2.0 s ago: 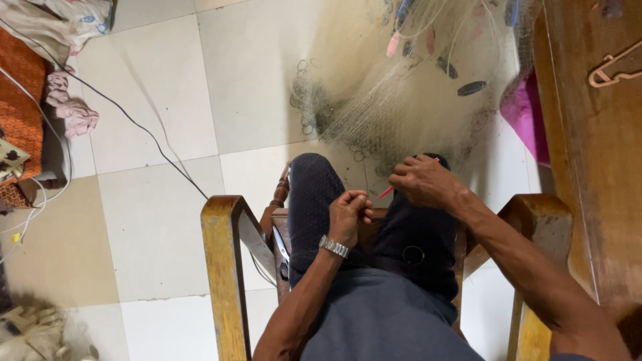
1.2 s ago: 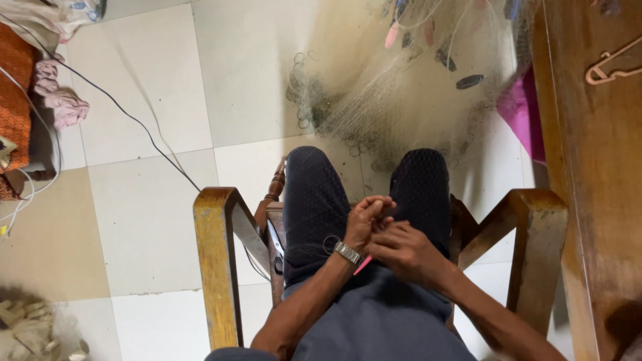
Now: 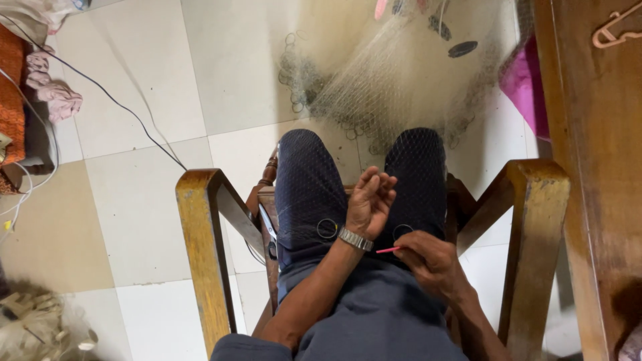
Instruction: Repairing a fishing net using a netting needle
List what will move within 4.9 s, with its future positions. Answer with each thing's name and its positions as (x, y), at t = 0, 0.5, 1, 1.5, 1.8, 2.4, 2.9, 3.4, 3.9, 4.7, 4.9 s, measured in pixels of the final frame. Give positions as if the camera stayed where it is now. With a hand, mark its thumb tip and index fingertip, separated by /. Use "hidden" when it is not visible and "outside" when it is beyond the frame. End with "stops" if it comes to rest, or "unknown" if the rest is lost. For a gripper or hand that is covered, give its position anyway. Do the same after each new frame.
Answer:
pink netting needle: (399, 248) (394, 267) (390, 280) (403, 286) (408, 289) (385, 310) (361, 324) (352, 330) (346, 335) (337, 147) (404, 134)
translucent fishing net with rings and floats: (383, 85) (388, 89) (390, 92) (401, 91) (400, 93) (399, 93) (398, 92) (396, 92) (394, 91) (391, 85) (388, 85)
left hand: (378, 179)/(374, 171) (383, 170)/(377, 164) (392, 172)/(387, 166) (390, 167)/(390, 166) (395, 173)/(393, 169) (402, 174)/(397, 165) (404, 171)/(396, 163) (400, 167)/(396, 166) stops
right hand: (395, 252)/(396, 248) (393, 269)/(391, 264) (387, 283)/(385, 277) (400, 289)/(399, 284) (407, 291)/(402, 286) (383, 312)/(382, 307) (364, 321)/(360, 319) (359, 318)/(350, 319) (348, 329)/(337, 325) (314, 159)/(320, 165) (412, 133)/(412, 134)

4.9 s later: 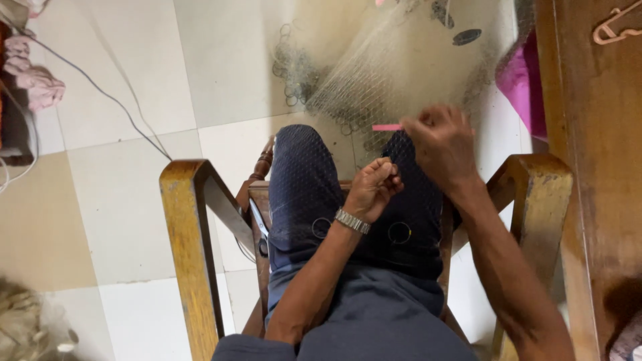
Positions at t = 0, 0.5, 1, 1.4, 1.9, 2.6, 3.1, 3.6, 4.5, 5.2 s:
pink netting needle: (399, 127) (410, 170) (409, 166) (408, 162) (410, 161) (379, 149) (323, 256) (384, 298) (380, 297) (348, 318)
translucent fishing net with rings and floats: (383, 77) (380, 80) (380, 80) (376, 79) (378, 79) (377, 78) (381, 79) (383, 81) (378, 94) (381, 94)
left hand: (391, 164)/(391, 164) (389, 167)/(390, 167) (390, 169)/(391, 167) (388, 167)/(390, 166) (390, 166)/(391, 164) (388, 164)/(388, 166) (391, 167)/(388, 166) (392, 183)/(389, 185) (371, 185)/(371, 175) (374, 184)/(373, 181)
right hand: (408, 126)/(408, 127) (413, 172)/(412, 166) (415, 166)/(411, 161) (415, 162)/(412, 158) (418, 162)/(415, 158) (375, 157)/(380, 143) (340, 251)/(328, 254) (389, 305)/(375, 315) (383, 306)/(374, 313) (352, 324)/(347, 327)

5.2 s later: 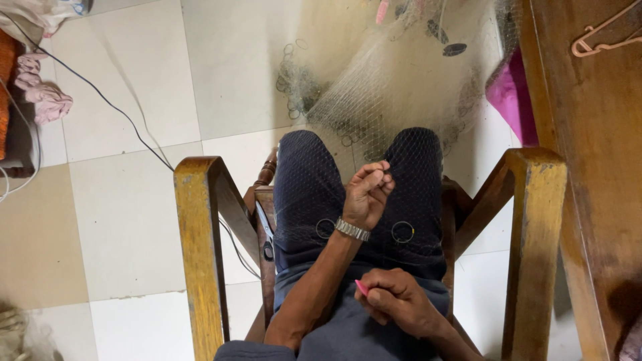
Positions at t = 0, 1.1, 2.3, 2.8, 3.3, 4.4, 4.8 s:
pink netting needle: (363, 290) (223, 235) (405, 167) (405, 165) (387, 144) (406, 87) (453, 99)
translucent fishing net with rings and floats: (387, 88) (369, 83) (383, 74) (384, 71) (386, 72) (381, 73) (387, 73)
left hand: (381, 174)/(380, 171) (383, 170)/(372, 168) (382, 162)/(372, 159) (383, 159)/(372, 156) stops
right hand: (368, 292)/(361, 301) (226, 237)/(230, 247) (410, 170)/(408, 162) (409, 168)/(407, 160) (398, 152)/(395, 138) (407, 87)/(400, 84) (447, 96)/(451, 91)

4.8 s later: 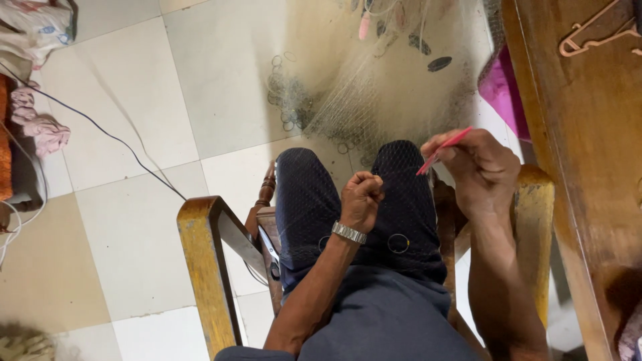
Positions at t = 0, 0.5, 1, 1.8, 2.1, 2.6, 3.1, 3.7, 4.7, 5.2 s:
pink netting needle: (441, 150) (461, 198) outside (315, 316) (315, 320) (295, 316) (295, 309) (373, 208) (414, 189) (369, 183)
translucent fishing net with rings and floats: (377, 98) (380, 100) (383, 103) (394, 104) (395, 104) (394, 105) (394, 105) (384, 101) (369, 96) (369, 95)
left hand: (382, 182)/(371, 178) (380, 184)/(371, 181) (380, 195)/(370, 193) (383, 198)/(383, 186) (393, 186)/(391, 183) (390, 191)/(392, 189) (384, 190)/(380, 186) (371, 184)/(373, 188) (375, 183)/(377, 190) (368, 184)/(371, 188)
right hand: (435, 147)/(439, 143) (459, 202)/(456, 198) outside/(348, 360) (325, 314)/(316, 312) (325, 323)/(311, 316) (306, 319)/(293, 313) (304, 315)/(296, 308) (393, 220)/(381, 208) (420, 189)/(415, 193) (374, 188)/(371, 177)

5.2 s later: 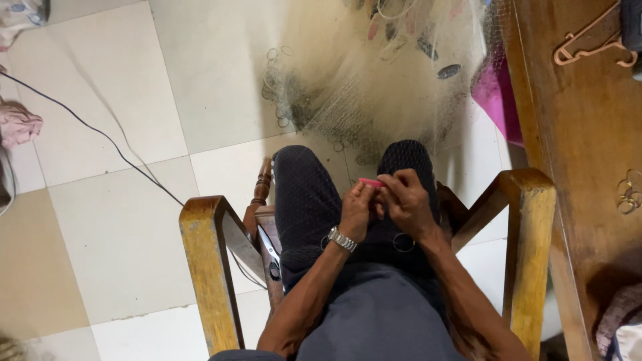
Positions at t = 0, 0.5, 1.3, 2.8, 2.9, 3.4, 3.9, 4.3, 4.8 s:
pink netting needle: (377, 183) (281, 270) (237, 233) (403, 198) (402, 198) (380, 181) (380, 163) (410, 183) (406, 196)
translucent fishing net with rings and floats: (377, 96) (379, 100) (374, 97) (366, 97) stops
left hand: (373, 184)/(375, 189) (374, 192)/(375, 190) (387, 196)/(386, 192) (382, 193)/(382, 191) (382, 193)/(382, 191) (385, 188)/(386, 187) stops
right hand: (382, 189)/(380, 178) (301, 255)/(278, 258) (250, 227)/(233, 223) (411, 200)/(406, 194) (410, 201)/(405, 195) (387, 188)/(383, 173) (377, 168)/(375, 163) (421, 183)/(412, 181) (417, 192)/(407, 195)

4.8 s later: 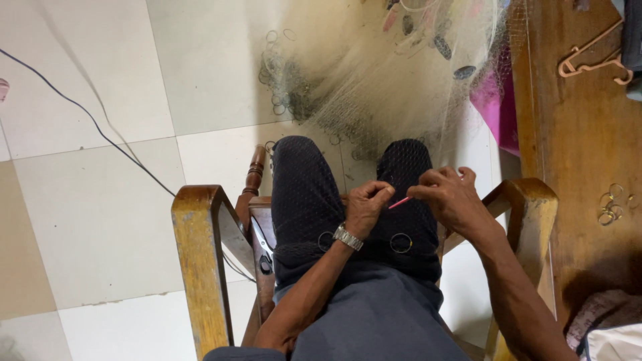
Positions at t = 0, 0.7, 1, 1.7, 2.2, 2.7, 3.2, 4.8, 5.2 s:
pink netting needle: (411, 198) (346, 251) (292, 351) (274, 293) (418, 192) (389, 191) (405, 194) (531, 70) (496, 166)
translucent fishing net with rings and floats: (379, 90) (379, 91) (378, 92) (379, 94) (378, 92) (382, 92) (380, 93) (383, 91) (390, 100)
left hand: (392, 187)/(392, 186) (389, 183)/(391, 182) (386, 191)/(388, 195) (386, 198)/(388, 203) (377, 187)/(380, 192) (378, 186)/(378, 191) (377, 185)/(378, 191) (369, 198)/(372, 194) (260, 196)/(258, 192)
right hand: (423, 194)/(412, 196) (354, 232)/(343, 228) (302, 346)/(278, 337) (284, 293)/(262, 280) (433, 196)/(419, 188) (392, 191)/(389, 182) (412, 191)/(407, 177) (536, 60)/(529, 54) (488, 176)/(486, 164)

